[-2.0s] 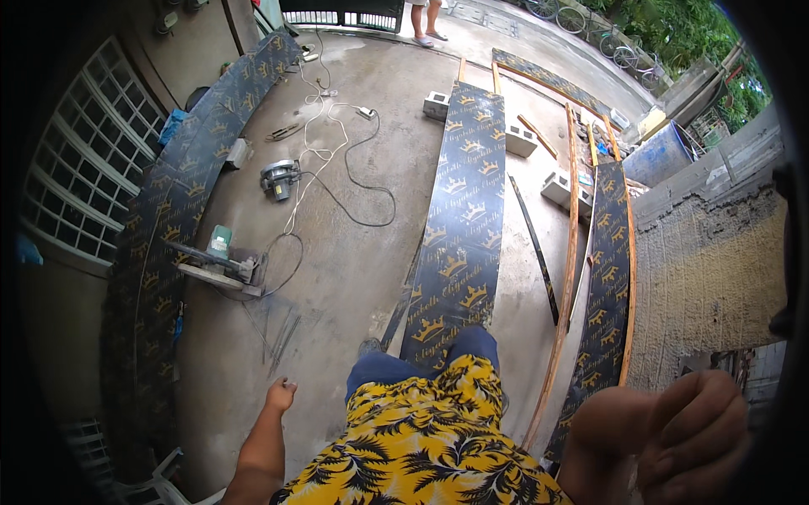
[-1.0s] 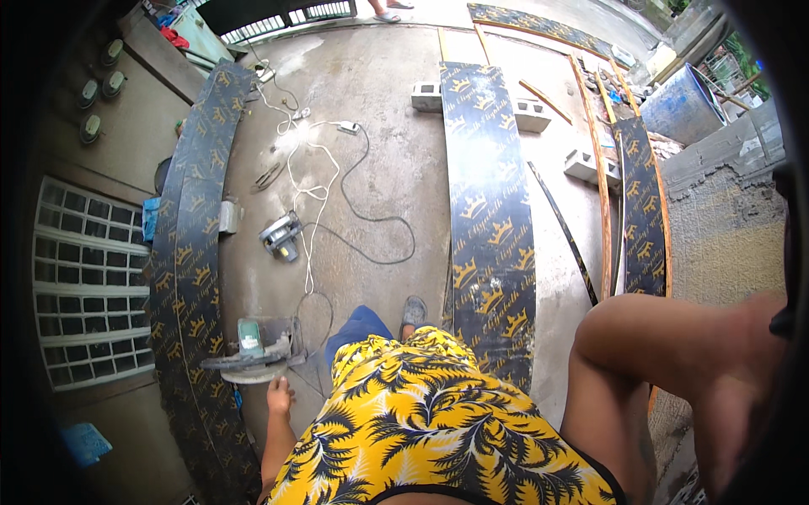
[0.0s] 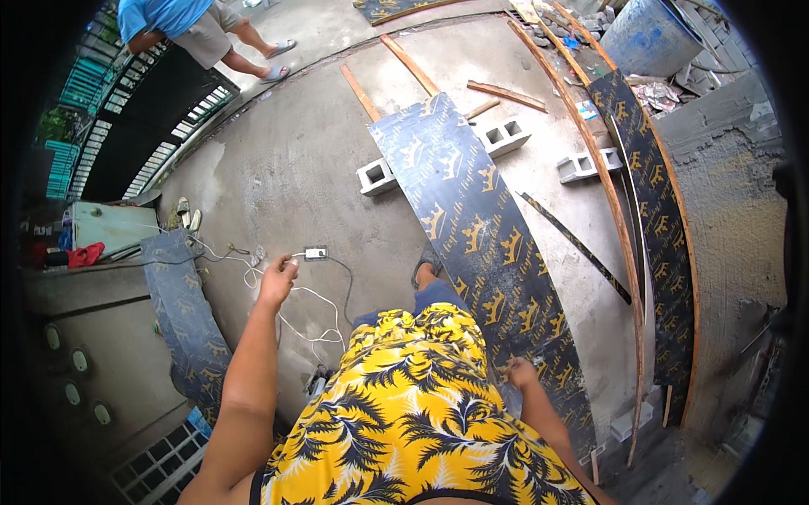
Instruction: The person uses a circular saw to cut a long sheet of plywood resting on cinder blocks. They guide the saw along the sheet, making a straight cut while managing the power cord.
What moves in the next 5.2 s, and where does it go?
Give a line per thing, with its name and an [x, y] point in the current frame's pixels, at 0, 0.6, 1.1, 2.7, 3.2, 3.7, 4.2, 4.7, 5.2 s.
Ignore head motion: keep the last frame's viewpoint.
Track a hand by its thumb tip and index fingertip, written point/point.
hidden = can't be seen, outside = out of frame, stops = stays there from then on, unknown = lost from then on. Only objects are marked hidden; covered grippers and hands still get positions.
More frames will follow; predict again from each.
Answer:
left hand: [297, 265]/[291, 259] [303, 185]/[298, 182] [316, 123]/[314, 119] [582, 443]/[585, 434] [553, 465]/[554, 456] [577, 474]/[584, 464] [585, 443]/[594, 437] [585, 442]/[591, 439] [584, 448]/[596, 444]
right hand: [502, 369]/[509, 362] [461, 316]/[468, 307] [378, 329]/[389, 325] [394, 476]/[396, 473] outside [531, 499]/[528, 497] [539, 482]/[538, 477] stops

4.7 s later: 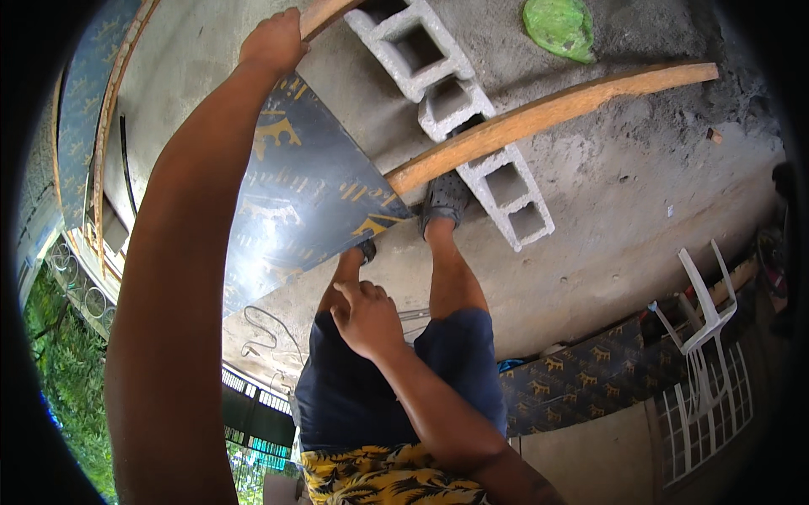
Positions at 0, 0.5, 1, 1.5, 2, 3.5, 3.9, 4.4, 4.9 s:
grey circular saw: hidden hidden [330, 373] [330, 373] [330, 373] [330, 373] [328, 372] [301, 394] [271, 422]
black saw power cord: hidden hidden [271, 325] [271, 325] [271, 325] [271, 325] [271, 325] [254, 331] [262, 356]
left hand: [303, 43]/[289, 23] [296, 58]/[263, 27] [391, 399]/[380, 387] [429, 431]/[425, 417] [424, 445]/[421, 434] [301, 411]/[325, 405] [298, 413]/[326, 411] [334, 417]/[354, 410] [362, 409]/[369, 402]
right hand: [337, 307]/[342, 284] [342, 304]/[346, 281] [453, 285]/[448, 269] [581, 331]/[584, 311] [427, 377]/[423, 358] [319, 372]/[320, 373] [332, 367]/[333, 366] [306, 391]/[306, 384] [280, 420]/[276, 412]

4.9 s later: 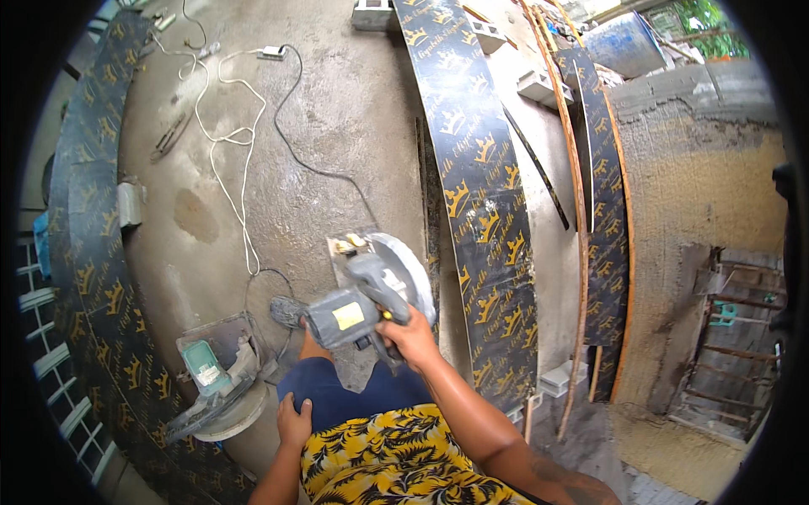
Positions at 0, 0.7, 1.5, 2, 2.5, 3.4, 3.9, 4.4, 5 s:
grey circular saw: [370, 297] [564, 491] [525, 502] [493, 461] [485, 452] stops
black saw power cord: [331, 174] [367, 382] [354, 463] [401, 479] [414, 494] stops
white power strip with cord: [272, 52] [272, 52] [420, 373] [303, 252] stops
left hand: [309, 402]/[290, 392] [378, 416]/[372, 404] [360, 472]/[342, 469] [405, 483]/[388, 490] [410, 492]/[399, 498] stops
right hand: [377, 327]/[378, 312] outside/[563, 491] outside/[521, 504] [486, 476]/[486, 467] [479, 464]/[481, 456] [472, 466]/[474, 458] stops

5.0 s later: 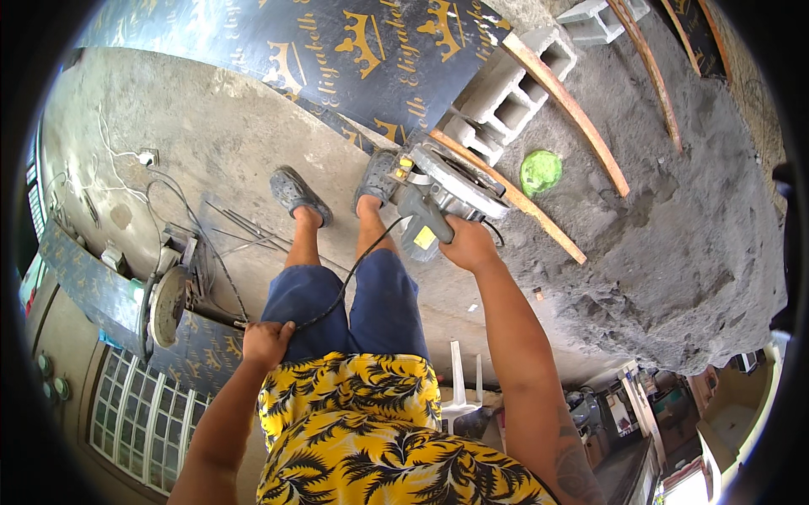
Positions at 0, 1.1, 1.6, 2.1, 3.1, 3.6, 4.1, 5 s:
grey circular saw: [442, 199] [440, 198] [439, 200] [457, 221] hidden hidden hidden hidden
black saw power cord: [293, 327] [293, 328] [289, 320] [194, 324] [68, 239] hidden hidden hidden
left hand: [291, 325]/[280, 339] [292, 324]/[280, 338] [288, 321]/[279, 335] [201, 327]/[201, 325] [69, 262]/[76, 268] unknown
right hand: [441, 243]/[445, 227] [439, 244]/[443, 229] [445, 237]/[450, 215] [470, 237]/[476, 234] unknown

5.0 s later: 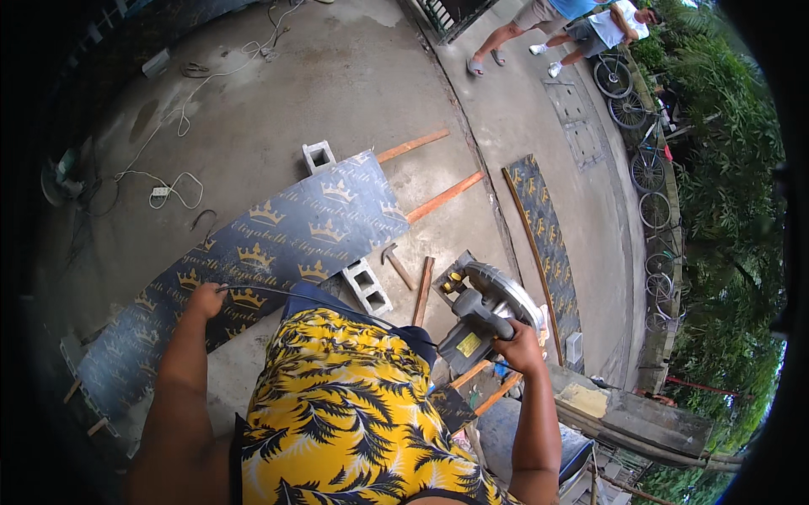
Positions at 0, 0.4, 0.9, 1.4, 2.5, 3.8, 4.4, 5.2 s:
grey circular saw: [487, 309] [471, 195] [413, 156] [416, 155] [483, 168] [518, 97] [472, 32] outside
black saw power cord: [247, 287] [299, 253] [346, 241] [310, 231] [369, 46] outside outside [93, 247]
left hand: [224, 290]/[218, 289] [274, 289]/[265, 290] [332, 300]/[325, 305] [278, 295]/[270, 293] outside outside [198, 39]/[195, 44] [61, 366]/[62, 357]
right hand: [493, 339]/[496, 325] [496, 216]/[492, 207] [432, 165]/[424, 161] [434, 163]/[428, 158] [512, 194]/[504, 183] [516, 106]/[507, 101] [469, 36]/[467, 35] outside

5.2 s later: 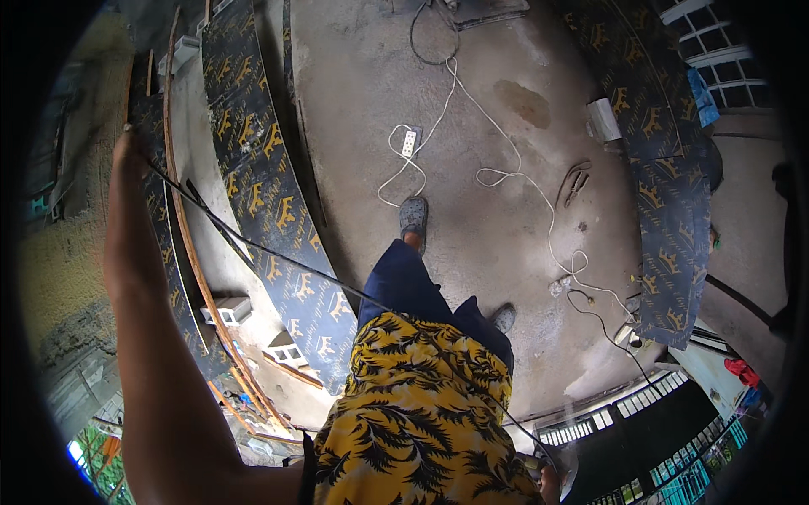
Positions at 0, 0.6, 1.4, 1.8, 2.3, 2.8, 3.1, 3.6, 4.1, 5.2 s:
grey circular saw: [546, 470] [514, 347] [518, 334] [521, 328] [525, 333] [523, 322] [525, 315] [534, 269] [448, 395] [423, 471]
black saw power cord: [202, 208] [320, 185] [422, 206] [421, 212] [414, 184] [417, 182] [417, 190] [417, 190] [365, 273] [384, 353]
left hand: [114, 127]/[119, 130] [295, 157]/[299, 163] [384, 198]/[363, 194] [388, 202]/[378, 207] [388, 162]/[381, 166] [393, 154]/[387, 153] [389, 183]/[366, 170] [396, 331]/[382, 319] [377, 394]/[371, 388] [417, 487]/[426, 473]
right hand: [528, 453]/[534, 449] [509, 365]/[515, 358] [517, 359]/[521, 346] [519, 354]/[523, 336] [523, 363]/[529, 348] [519, 351]/[525, 335] [526, 346]/[532, 338] [534, 299]/[540, 288] [469, 426]/[459, 404] [424, 482]/[419, 467]

